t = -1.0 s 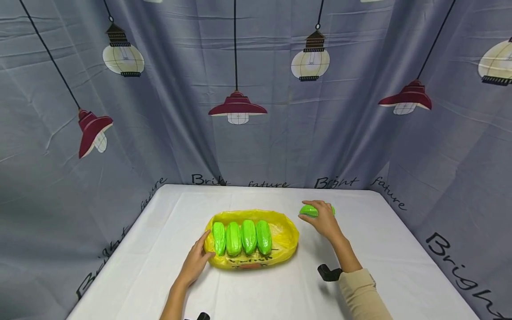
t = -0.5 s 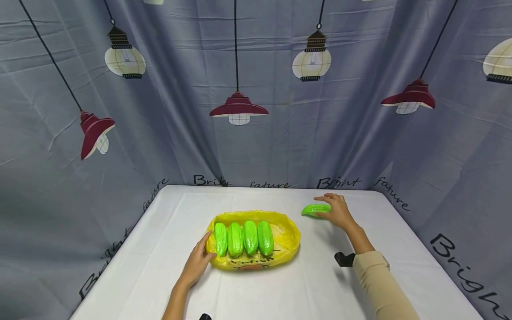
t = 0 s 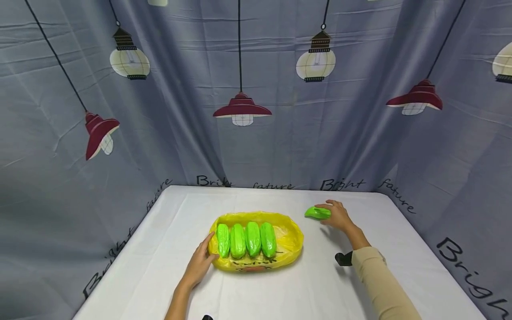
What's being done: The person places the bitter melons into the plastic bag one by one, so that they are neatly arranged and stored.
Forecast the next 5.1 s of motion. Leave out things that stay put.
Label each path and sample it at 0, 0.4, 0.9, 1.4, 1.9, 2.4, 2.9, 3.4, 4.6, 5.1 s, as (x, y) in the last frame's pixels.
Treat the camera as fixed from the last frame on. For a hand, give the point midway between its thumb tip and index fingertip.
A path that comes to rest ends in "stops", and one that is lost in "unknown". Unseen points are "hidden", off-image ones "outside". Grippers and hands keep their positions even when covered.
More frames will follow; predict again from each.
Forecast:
green bitter melon: (321, 213) (320, 214) (320, 214) (324, 219) (325, 226) (328, 233) (317, 226) (296, 215) (282, 234) (283, 237)
right hand: (324, 215) (325, 216) (325, 217) (327, 219) (328, 226) (331, 231) (319, 224) (299, 214) (284, 230) (285, 234)

